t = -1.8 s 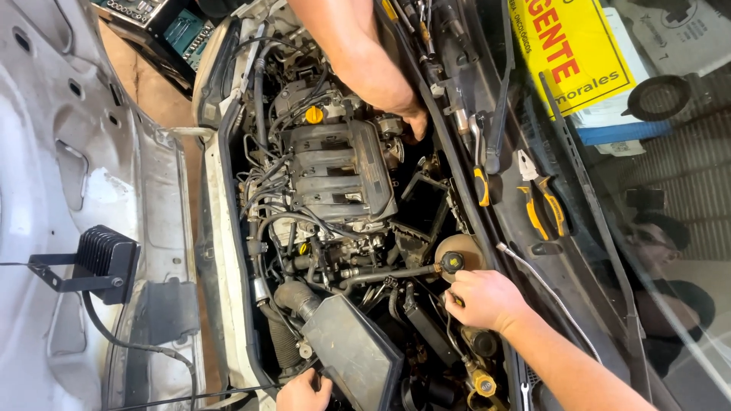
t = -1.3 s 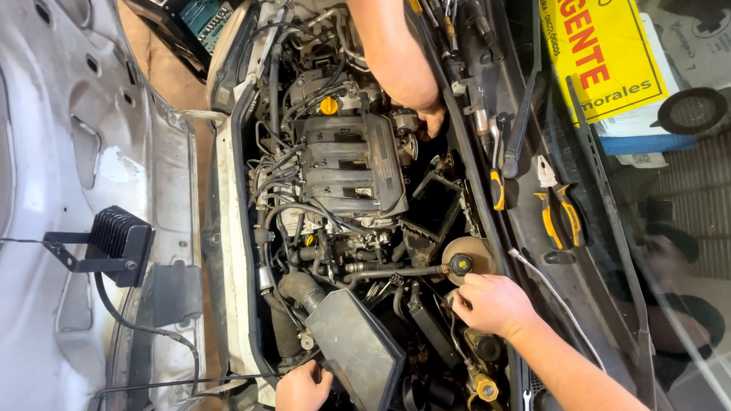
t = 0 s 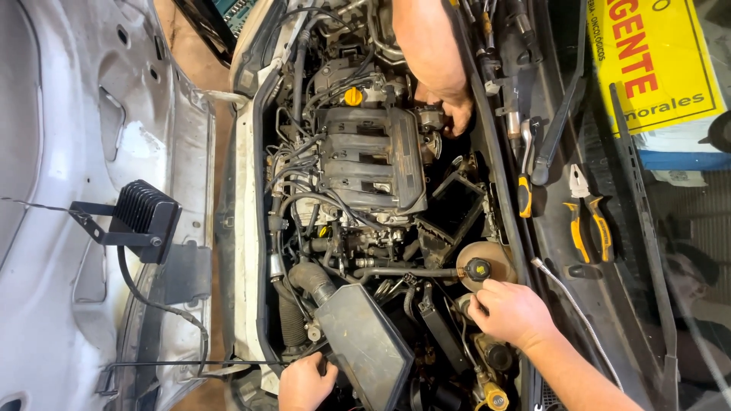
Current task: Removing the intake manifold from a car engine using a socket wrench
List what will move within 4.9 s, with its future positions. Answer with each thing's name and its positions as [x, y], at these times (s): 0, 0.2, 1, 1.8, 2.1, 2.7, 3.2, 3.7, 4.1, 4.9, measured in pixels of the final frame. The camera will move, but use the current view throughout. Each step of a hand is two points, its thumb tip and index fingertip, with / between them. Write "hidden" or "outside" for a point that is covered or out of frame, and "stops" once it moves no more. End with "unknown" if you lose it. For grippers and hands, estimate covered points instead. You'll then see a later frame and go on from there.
left hand: [330, 366]/[318, 376] [330, 366]/[317, 376] [332, 364]/[317, 375] [329, 365]/[318, 376] [330, 366]/[318, 379] [327, 373]/[320, 383] [329, 404]/outside [324, 405]/outside [326, 401]/[330, 407] outside
right hand: [474, 297]/[490, 310] [475, 297]/[490, 310] [474, 298]/[488, 309] [476, 297]/[489, 309] [474, 302]/[491, 313] [474, 307]/[497, 323] stops

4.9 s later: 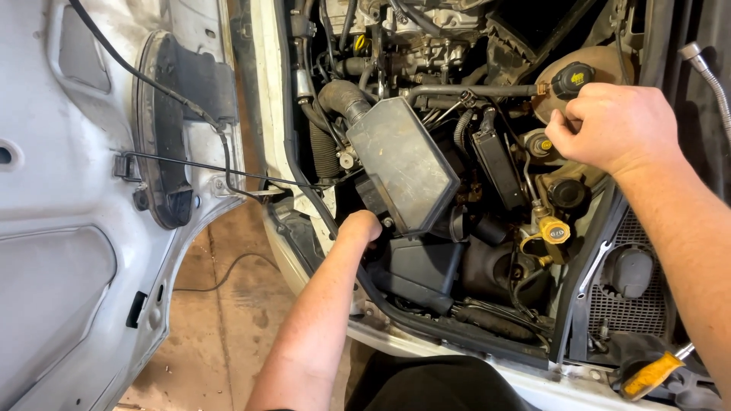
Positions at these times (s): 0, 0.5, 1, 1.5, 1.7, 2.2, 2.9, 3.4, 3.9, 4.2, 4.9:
left hand: [368, 236]/[368, 236] [366, 233]/[367, 230] [348, 180]/[348, 179] [357, 183]/[353, 188] [358, 186]/[351, 190] [360, 187]/[347, 195] stops
right hand: [558, 109]/[584, 136] [560, 108]/[584, 133] [562, 108]/[585, 129] [565, 108]/[584, 124] [568, 104]/[583, 122] [568, 101]/[584, 123] [568, 101]/[583, 120] stops

